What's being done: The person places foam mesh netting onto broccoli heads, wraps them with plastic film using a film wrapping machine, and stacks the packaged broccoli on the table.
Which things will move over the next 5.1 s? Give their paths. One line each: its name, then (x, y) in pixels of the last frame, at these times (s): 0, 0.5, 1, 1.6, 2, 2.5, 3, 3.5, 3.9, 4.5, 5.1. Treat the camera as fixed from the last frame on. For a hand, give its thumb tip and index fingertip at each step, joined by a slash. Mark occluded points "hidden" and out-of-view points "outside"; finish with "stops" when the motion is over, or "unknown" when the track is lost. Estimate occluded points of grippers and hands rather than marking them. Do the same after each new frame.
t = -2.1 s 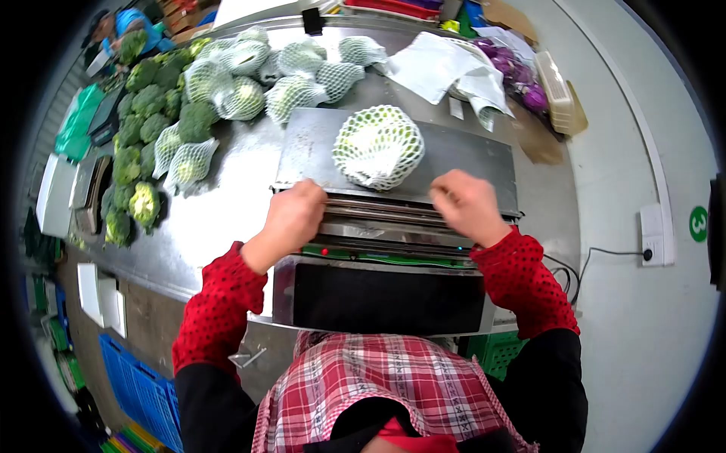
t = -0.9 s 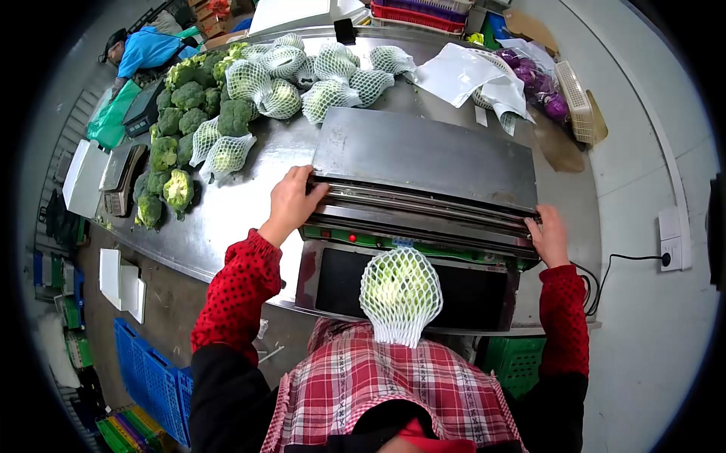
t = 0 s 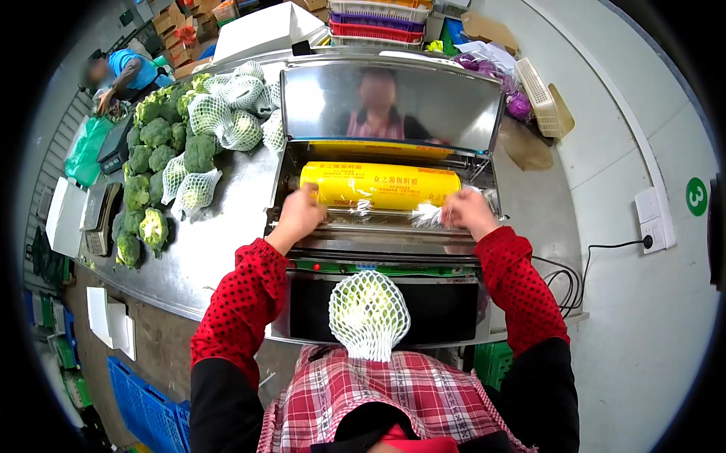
broccoli in white foam net: (369, 313) (369, 313) (369, 313) (369, 313) (366, 313) (391, 171) (379, 171) (379, 171) (379, 178) (387, 293) (354, 357)
steel wrapping machine lid: (389, 104) (389, 104) (389, 104) (374, 95) (386, 179) stops
left hand: (324, 204)/(313, 185) (310, 290)/(315, 284) (346, 311)/(353, 294) (236, 340)/(235, 342) (345, 325)/(331, 296) (377, 168)/(363, 154) (320, 228)/(303, 236) (318, 138)/(326, 136) (349, 173)/(362, 141) (328, 289)/(350, 294) (338, 357)/(335, 362)
right hand: (449, 196)/(449, 202) (454, 285)/(451, 285) (367, 310)/(348, 306) (414, 91)/(432, 80) (404, 313)/(405, 285) (414, 175)/(421, 168) (435, 232)/(445, 241) (415, 128)/(405, 127) (408, 177)/(402, 148) (418, 327)/(412, 310) (387, 356)/(381, 355)

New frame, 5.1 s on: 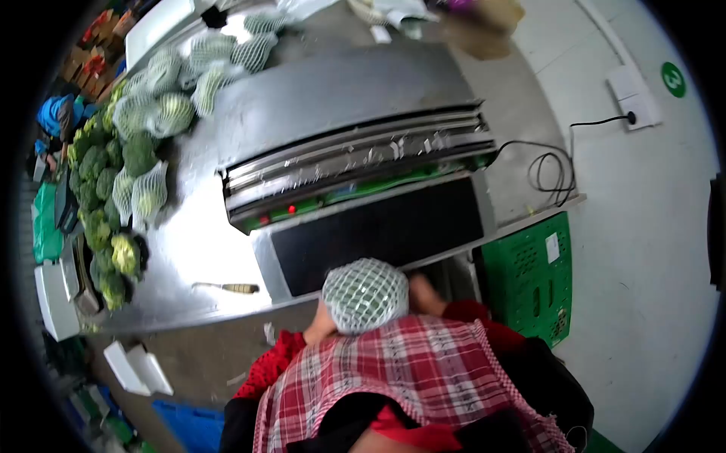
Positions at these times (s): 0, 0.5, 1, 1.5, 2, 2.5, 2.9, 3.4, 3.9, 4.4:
broccoli in white foam net: (365, 296) (376, 312) (541, 175) (538, 172) (535, 169) stops
broccoli in white foam net: (216, 89) (216, 89) (216, 89) (214, 94) (267, 51) (332, 68) (332, 68) (340, 63) (382, 182) (378, 224)
left hand: (349, 302)/(348, 309) (355, 357)/(386, 285) (208, 78)/(196, 88) (207, 104)/(205, 112) (249, 50)/(248, 48) (257, 169)/(234, 190) (231, 199)/(235, 225) (294, 86)/(312, 51) (316, 216)/(321, 161) (294, 271)/(311, 283)
right hand: (399, 283)/(392, 284) (429, 268)/(408, 254) (570, 160)/(557, 162) (232, 61)/(246, 71) (306, 38)/(311, 59) (443, 121)/(462, 133) (485, 139)/(495, 163) (386, 68)/(372, 49) (435, 186)/(402, 130) (446, 209)/(439, 208)

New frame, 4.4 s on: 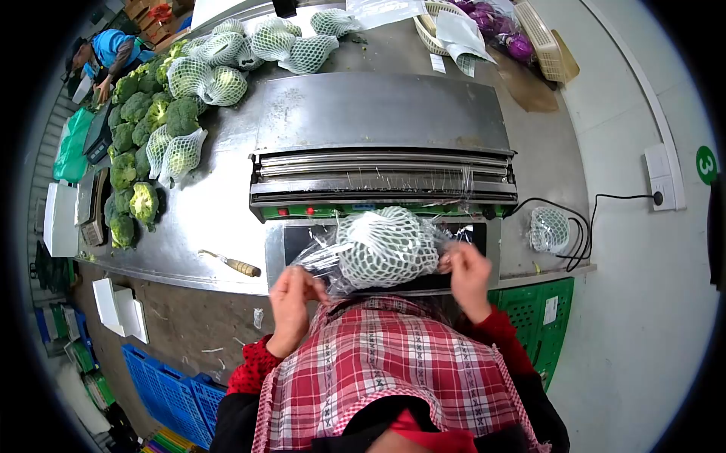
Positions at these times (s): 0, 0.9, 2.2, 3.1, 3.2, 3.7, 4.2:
broccoli in white foam net: (386, 248) (394, 324) (560, 211) (558, 225) stops
broccoli in white foam net: (273, 40) (273, 40) (249, 39) (383, 108) (383, 108) (383, 108) (375, 114)
left hand: (297, 268)/(310, 283) (356, 340)/(380, 299) (243, 30)/(244, 35) (293, 163)/(267, 166) (302, 172)/(277, 182) (340, 6)/outside (345, 108)/(354, 66)
right hand: (454, 250)/(447, 247) (430, 297)/(416, 291) (547, 221)/(576, 210) (472, 150)/(482, 161) (455, 171)/(474, 182) (506, 42)/(494, 44) (411, 109)/(398, 73)

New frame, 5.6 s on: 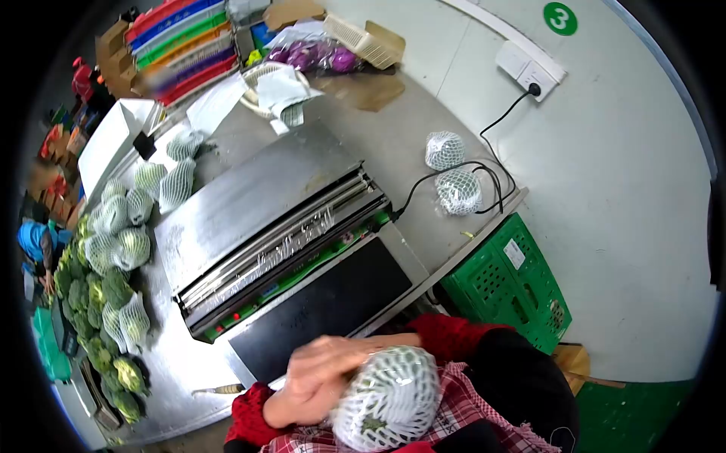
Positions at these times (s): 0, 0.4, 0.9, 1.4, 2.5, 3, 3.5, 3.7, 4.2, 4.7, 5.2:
broccoli in white foam net: (388, 399) (432, 259) (440, 229) stops
broccoli in white foam net: (176, 186) (176, 186) (171, 186) (183, 164) (169, 193) (218, 209) (275, 302) (277, 310) (343, 356) (324, 345) (409, 171)
left hand: (359, 408)/(365, 356) (399, 277)/(382, 250) (190, 166)/(166, 160) (154, 158)/(167, 158) (115, 172)/(128, 186) (206, 227)/(198, 201) (237, 347)/(255, 335) (233, 368)/(250, 371) (329, 349)/(324, 343) (301, 352)/(306, 325) (196, 150)/(173, 134)
right hand: (356, 353)/(342, 345) (453, 242)/(425, 239) (425, 148)/(430, 133) (243, 147)/(236, 108) (250, 111)/(246, 123) (256, 187)/(227, 172) (341, 283)/(330, 286) (345, 261)/(341, 268) (345, 344)/(341, 336) (355, 319)/(334, 314) (427, 151)/(430, 151)

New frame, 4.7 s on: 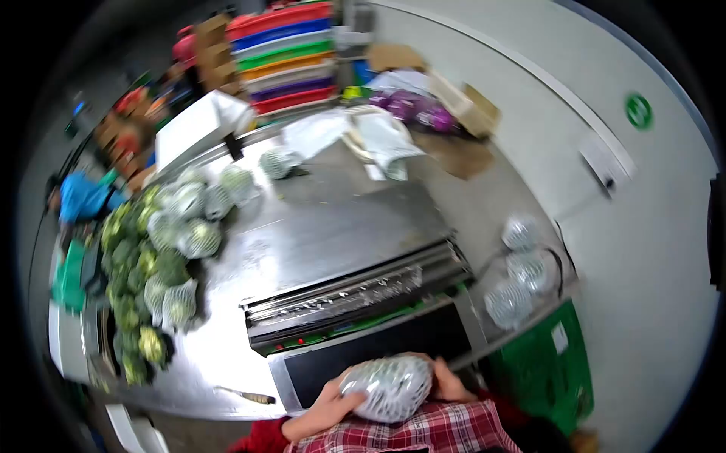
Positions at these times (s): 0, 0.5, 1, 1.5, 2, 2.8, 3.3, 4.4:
broccoli in white foam net: (387, 388) (489, 246) stops
broccoli in white foam net: (279, 162) (279, 162) (279, 161) (319, 237) (328, 238) (331, 242) (361, 350) (372, 423)
left hand: (369, 391)/(377, 369) (296, 174)/(276, 151) (278, 170)/(271, 159) (329, 266)/(318, 231) (287, 307)/(285, 321) (296, 254)/(303, 216) (318, 366)/(330, 357) (344, 439)/(361, 402)
right hand: (422, 372)/(402, 364) (508, 229)/(509, 229) (506, 219)/(511, 215) (336, 216)/(332, 199) (411, 271)/(421, 276) (363, 229)/(342, 210) (418, 336)/(405, 340) (392, 392)/(371, 388)

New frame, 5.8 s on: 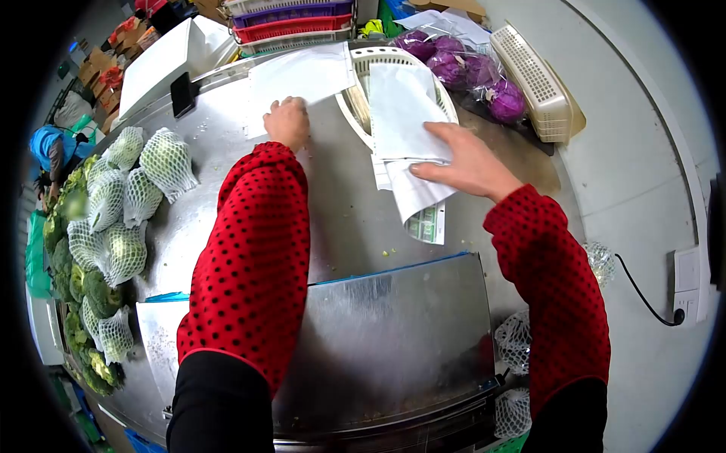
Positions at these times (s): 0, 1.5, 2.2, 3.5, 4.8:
broccoli in white foam net: (168, 162) (168, 162) (174, 153) (227, 426) outside
flat white sheet: (299, 82) (339, 105) stops
folded white label sheets: (408, 136) (414, 99) stops
left hand: (300, 110)/(297, 99) (307, 172)/(301, 147) (170, 144)/(152, 146) outside outside
right hand: (427, 160)/(436, 125) (441, 145)/(424, 131) (226, 243)/(235, 233) outside outside

